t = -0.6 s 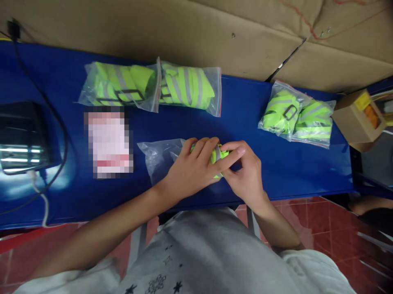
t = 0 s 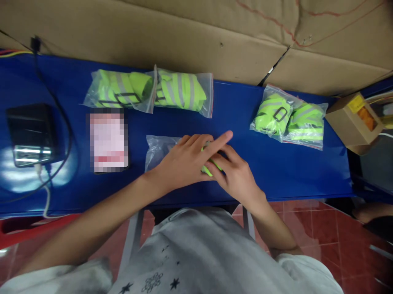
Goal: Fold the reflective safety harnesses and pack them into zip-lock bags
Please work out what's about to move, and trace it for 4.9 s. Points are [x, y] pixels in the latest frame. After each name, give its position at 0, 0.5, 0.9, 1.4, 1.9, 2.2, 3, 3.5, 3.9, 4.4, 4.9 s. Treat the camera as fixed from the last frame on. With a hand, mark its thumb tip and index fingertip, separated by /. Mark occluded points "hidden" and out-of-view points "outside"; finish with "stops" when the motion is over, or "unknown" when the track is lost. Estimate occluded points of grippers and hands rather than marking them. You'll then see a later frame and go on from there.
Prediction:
neon reflective harness: [208, 162] [200, 152] [183, 149] [186, 178] [186, 164] [185, 151] [188, 156] [191, 159] [193, 162] [193, 167] [190, 166]
clear zip-lock bag: [178, 157] [176, 146] [175, 148] [189, 173] [185, 159] [185, 148] [187, 153] [190, 156] [192, 160] [192, 164] [189, 163]
left hand: [215, 167]/[230, 136] [208, 177]/[216, 135] [201, 165]/[213, 142] [188, 182]/[221, 144] [187, 136]/[196, 142] [178, 127]/[194, 131] [189, 141]/[197, 140] [194, 145]/[202, 144] [191, 141]/[193, 146] [194, 150]/[194, 151] [187, 139]/[197, 144]
right hand: [209, 164]/[203, 157] [214, 155]/[210, 143] [207, 163]/[200, 157] [228, 185]/[243, 136] [211, 137]/[215, 145] [213, 133]/[218, 137] [207, 139]/[211, 142] [206, 144]/[209, 147] [204, 147]/[208, 149] [200, 151]/[201, 152] [210, 143]/[212, 146]

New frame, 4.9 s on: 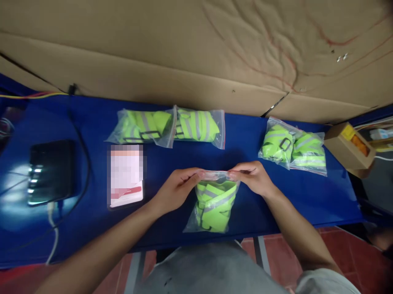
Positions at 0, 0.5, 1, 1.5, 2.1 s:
neon reflective harness: [215, 204] [220, 187] [245, 128] [244, 131] [244, 131]
clear zip-lock bag: [213, 201] [219, 183] [246, 128] [246, 132] [246, 132]
neon reflective harness: [278, 144] [278, 144] [278, 144] [280, 150] [210, 194]
clear zip-lock bag: [278, 142] [278, 142] [278, 142] [283, 147] [216, 211]
left hand: [207, 174]/[214, 176] [191, 161]/[201, 150] [204, 171]/[205, 167] [218, 191]/[220, 189] [228, 239]/[229, 237]
right hand: [227, 175]/[227, 176] [246, 160]/[237, 158] [271, 133]/[267, 127] [302, 134]/[298, 139] [230, 237]/[225, 230]

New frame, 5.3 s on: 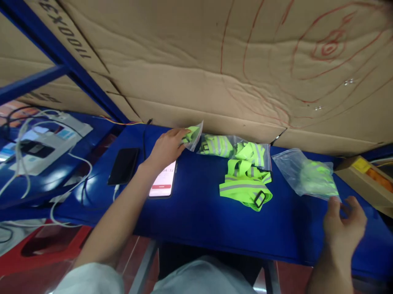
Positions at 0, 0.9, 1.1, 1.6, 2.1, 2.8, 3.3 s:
neon reflective harness: [189, 136] [217, 191] [216, 193] [215, 193] [212, 192] [209, 192] [208, 191]
clear zip-lock bag: [191, 136] [216, 193] [216, 194] [214, 194] [211, 193] [208, 193] [207, 192]
left hand: [185, 144]/[191, 132] [229, 227]/[224, 215] [223, 221]/[222, 220] [219, 219]/[221, 220] [221, 219]/[220, 219] [217, 214]/[217, 219] [220, 218]/[219, 218]
right hand: [327, 197]/[334, 197] [226, 214]/[230, 224] [225, 218]/[226, 224] [223, 218]/[224, 217] [224, 215]/[223, 215] [220, 217]/[221, 215] [224, 213]/[223, 210]

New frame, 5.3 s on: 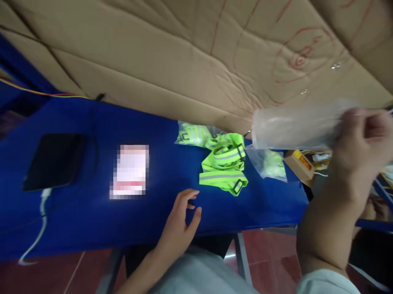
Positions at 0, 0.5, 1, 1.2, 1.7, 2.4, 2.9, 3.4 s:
clear zip-lock bag: [298, 127] [279, 143] [266, 164] stops
neon reflective harness: [274, 164] [274, 164] [278, 164] [300, 165] [239, 205] [196, 216] [205, 212] [206, 211]
clear zip-lock bag: [275, 166] [275, 166] [278, 165] [300, 166] [240, 206] [194, 224] [205, 226] [207, 225]
left hand: [198, 206]/[200, 193] [200, 208]/[200, 197] [188, 197]/[186, 182] [196, 197]/[197, 186] [227, 238]/[228, 230] [180, 222]/[179, 226] [213, 252]/[208, 249] [212, 242]/[212, 252]
right hand: [352, 110]/[337, 116] [292, 156]/[288, 161] [288, 161]/[287, 163] [315, 166]/[312, 165] [274, 209]/[254, 188] [212, 198]/[206, 189] [209, 249]/[205, 240] [212, 239]/[212, 239]

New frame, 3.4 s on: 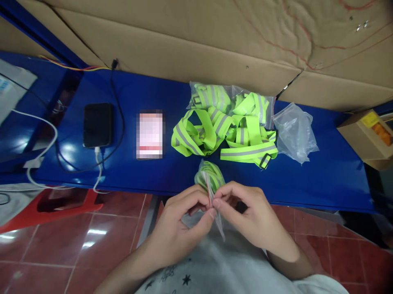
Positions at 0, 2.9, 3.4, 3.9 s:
neon reflective harness: [252, 106] [233, 3] [218, 115] [211, 162]
clear zip-lock bag: [254, 107] outside [235, 105] [221, 160]
neon reflective harness: [250, 141] [256, 140] [261, 142] [277, 135]
neon reflective harness: [196, 132] [196, 132] [223, 125] [240, 127]
neon reflective harness: [209, 178] [327, 100] stops
clear zip-lock bag: [211, 191] [367, 121] stops
left hand: [213, 207]/[212, 216] [237, 68]/outside unknown
right hand: [213, 205]/[214, 205] [237, 153]/[241, 130] [224, 146]/[216, 132] [247, 164]/[241, 168]

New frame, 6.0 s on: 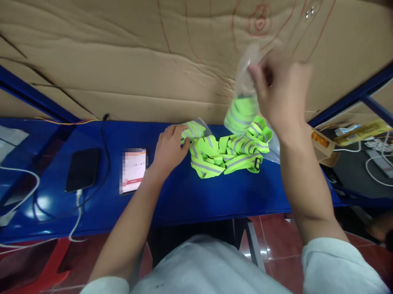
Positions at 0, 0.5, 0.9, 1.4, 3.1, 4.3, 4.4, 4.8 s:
neon reflective harness: [242, 114] [226, 121] stops
clear zip-lock bag: [247, 90] [298, 103] [281, 123] [281, 123] [281, 123] hidden hidden hidden
neon reflective harness: [207, 157] [207, 157] [207, 157] [207, 157] [207, 157] [207, 157] [207, 157] [202, 164]
neon reflective harness: [193, 131] [189, 153] [186, 174] [175, 190] [217, 139] stops
clear zip-lock bag: [196, 129] [193, 150] [190, 173] [176, 192] [226, 210] [281, 140] [276, 138] [281, 135]
right hand: [260, 57]/[258, 75] [334, 90]/[328, 101] [245, 164]/[238, 162] [190, 202]/[198, 202] unknown

